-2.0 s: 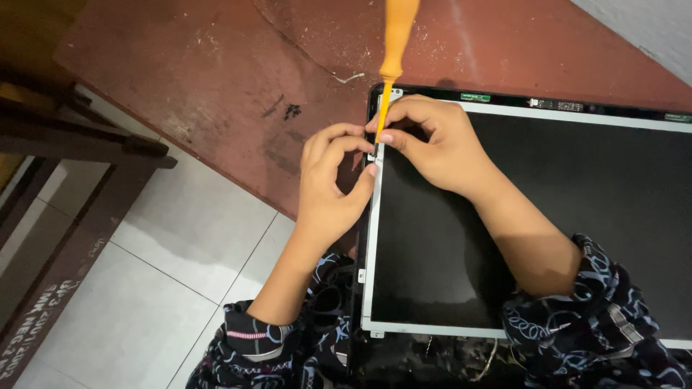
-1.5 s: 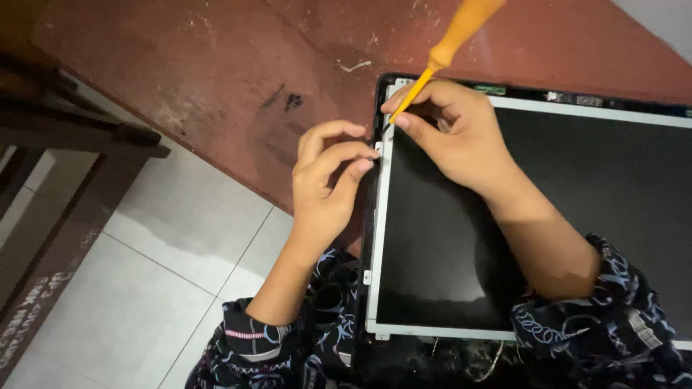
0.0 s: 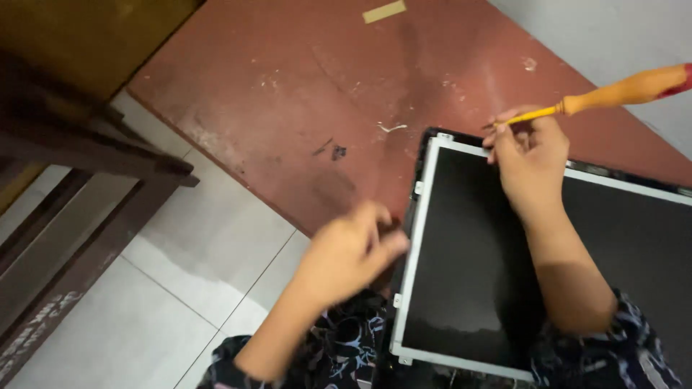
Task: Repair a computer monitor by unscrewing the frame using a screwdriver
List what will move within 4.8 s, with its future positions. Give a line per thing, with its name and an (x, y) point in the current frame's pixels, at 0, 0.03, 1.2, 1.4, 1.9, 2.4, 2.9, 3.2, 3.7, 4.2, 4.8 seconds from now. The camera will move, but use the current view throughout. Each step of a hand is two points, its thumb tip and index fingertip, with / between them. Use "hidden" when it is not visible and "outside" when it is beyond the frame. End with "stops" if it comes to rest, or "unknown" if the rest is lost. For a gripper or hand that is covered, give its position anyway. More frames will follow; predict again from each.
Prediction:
yellow screwdriver with red cap: (584, 102) (590, 102) (460, 220) (454, 225) (450, 232) (450, 253) (429, 255) (412, 270) (415, 246) (419, 263) (416, 258)
left hand: (392, 239)/(378, 226) (404, 262)/(383, 255) (386, 311)/(383, 290) (357, 275)/(355, 257) (401, 270)/(410, 238) (471, 286)/(475, 249) (418, 276)/(423, 257) (412, 277)/(405, 267) (413, 275)/(408, 261) (423, 276)/(407, 268) (425, 277)/(413, 266)
right hand: (499, 131)/(501, 118) (505, 128)/(507, 116) (411, 257)/(408, 255) (409, 255)/(405, 252) (413, 265)/(405, 256) (420, 274)/(405, 255) (424, 265)/(412, 254) (408, 274)/(406, 260) (411, 269)/(406, 251) (406, 277)/(408, 260) (414, 269)/(408, 261)

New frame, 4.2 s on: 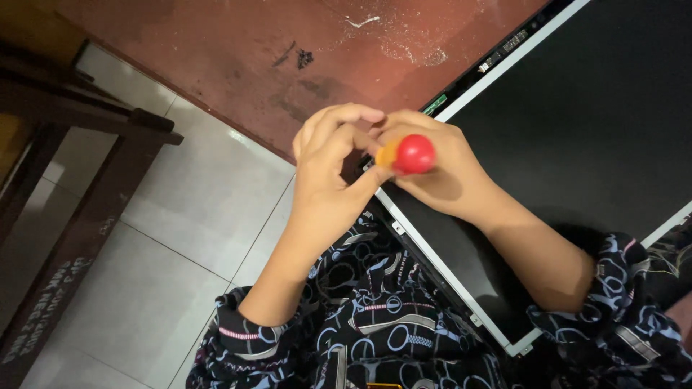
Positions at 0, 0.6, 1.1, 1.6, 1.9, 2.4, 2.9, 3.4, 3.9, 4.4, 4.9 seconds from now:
yellow screwdriver with red cap: (391, 157) (388, 151) (387, 160) (383, 163) (389, 151) (389, 150) (389, 146) (413, 168) (457, 89) (469, 99) (468, 117)
left hand: (397, 169)/(376, 161) (399, 168)/(383, 158) (394, 175)/(383, 156) (392, 170)/(371, 168) (388, 164)/(382, 151) (391, 163)/(386, 150) (388, 160)/(382, 150) (388, 163)/(384, 151) (379, 174)/(368, 146) (300, 85)/(297, 81) (278, 57)/(279, 43)
right hand: (382, 178)/(379, 155) (390, 169)/(381, 158) (389, 176)/(378, 161) (381, 175)/(376, 157) (381, 158)/(376, 160) (385, 161)/(385, 167) (387, 162)/(384, 167) (393, 161)/(387, 171) (392, 140)/(386, 128) (389, 145)/(383, 136) (397, 159)/(390, 143)

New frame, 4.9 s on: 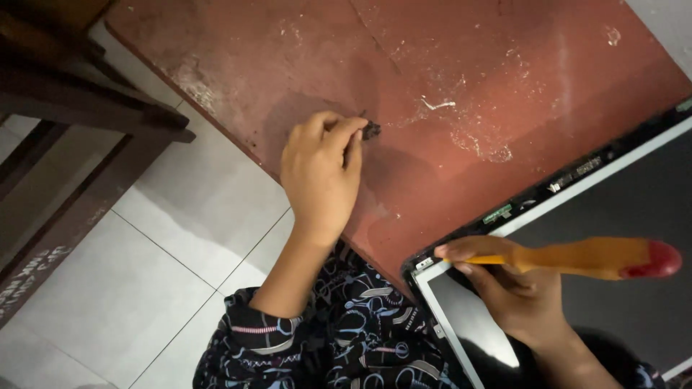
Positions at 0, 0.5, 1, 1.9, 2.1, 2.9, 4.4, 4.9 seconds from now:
yellow screwdriver with red cap: (551, 259) (558, 299) outside (642, 290) (626, 318) (527, 156) (509, 190) (510, 204)
opened computer monitor: (616, 276) (616, 276) (627, 304) (624, 315) (613, 326) (639, 308) stops
left hand: (354, 134)/(359, 122) (355, 146)/(367, 123) (531, 282)/(547, 199) outside/(478, 385) outside (410, 192)/(429, 193) (517, 216)/(533, 144) (560, 226)/(544, 183)
right hand: (460, 269)/(459, 256) (463, 280)/(465, 269) outside (584, 260)/(584, 253) (564, 291)/(564, 282) (472, 191)/(467, 189) (476, 207)/(475, 201) (479, 216)/(487, 190)

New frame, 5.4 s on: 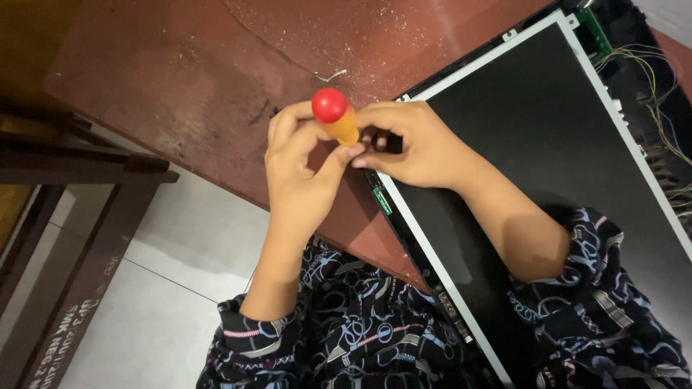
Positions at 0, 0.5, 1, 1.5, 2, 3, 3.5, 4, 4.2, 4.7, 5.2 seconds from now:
yellow screwdriver with red cap: (343, 126) (361, 116) (358, 134) (349, 137) (369, 133) (360, 140) (351, 143) (364, 66) (368, 64) (378, 59) (390, 65)
left hand: (356, 151)/(347, 135) (365, 146)/(357, 127) (369, 151)/(356, 135) (375, 150)/(355, 134) (378, 149)/(361, 138) (362, 148)/(360, 142) (371, 155)/(362, 128) (374, 169)/(352, 152) (371, 162)/(356, 156) (271, 126)/(275, 113) (270, 125)/(275, 105)
right hand: (362, 163)/(352, 139) (367, 155)/(352, 128) (360, 161)/(354, 136) (357, 156)/(357, 149) (359, 149)/(359, 143) (362, 151)/(355, 153) (361, 145)/(358, 143) (362, 138)/(366, 128) (364, 136)/(367, 125) (364, 137)/(369, 119) (376, 137)/(375, 124)

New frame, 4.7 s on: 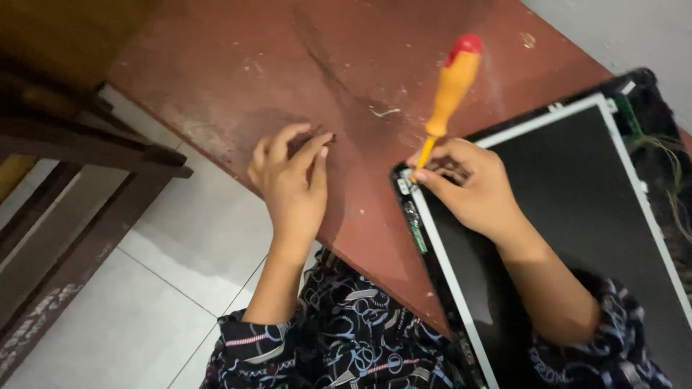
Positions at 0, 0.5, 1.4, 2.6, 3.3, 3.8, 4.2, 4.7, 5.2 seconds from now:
yellow screwdriver with red cap: (443, 108) (452, 115) (469, 98) (466, 93) (613, 128) (480, 161) (497, 213) (476, 249) (439, 270)
opened computer monitor: (584, 265) (584, 265) (584, 265) (584, 265) (603, 290) (590, 277) (605, 264) (606, 256) (615, 287)
left hand: (329, 150)/(336, 139) (325, 148)/(333, 131) (306, 155)/(306, 114) (304, 158)/(302, 116) (443, 191)/(443, 149) (408, 297)/(384, 253) (428, 345)/(394, 290) (424, 346)/(395, 290) (433, 323)/(450, 273)
right hand: (416, 176)/(423, 160) (425, 178)/(427, 165) (439, 169)/(438, 152) (439, 161)/(437, 143) (527, 132)/(529, 129) (439, 188)/(439, 181) (437, 235)/(436, 231) (434, 279)/(427, 280) (421, 285)/(426, 288)

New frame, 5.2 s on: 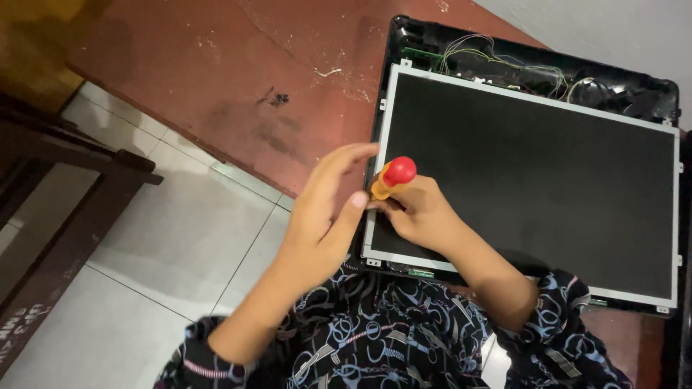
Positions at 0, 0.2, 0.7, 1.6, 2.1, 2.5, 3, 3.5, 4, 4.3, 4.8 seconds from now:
yellow screwdriver with red cap: (385, 185) (404, 182) (391, 181) (385, 184) (384, 188) (390, 192) (378, 177) (383, 182) (391, 184) (385, 208) (385, 193)
left hand: (367, 192)/(374, 145) (395, 182)/(419, 163) (414, 204)/(401, 165) (371, 204)/(373, 194) (374, 206)/(370, 195) (382, 205)/(367, 202) (378, 203)/(369, 197) (375, 202)/(371, 198) (377, 207)/(375, 196) (364, 202)/(364, 205) (376, 202)/(368, 196)
right hand: (372, 201)/(377, 204) (378, 199)/(382, 202) (386, 209)/(387, 210) (403, 202)/(394, 147) (372, 204)/(374, 188) (365, 209)/(373, 196) (368, 205)/(369, 189) (370, 198)/(372, 184) (382, 199)/(377, 193) (375, 211)/(357, 202) (371, 201)/(384, 186)

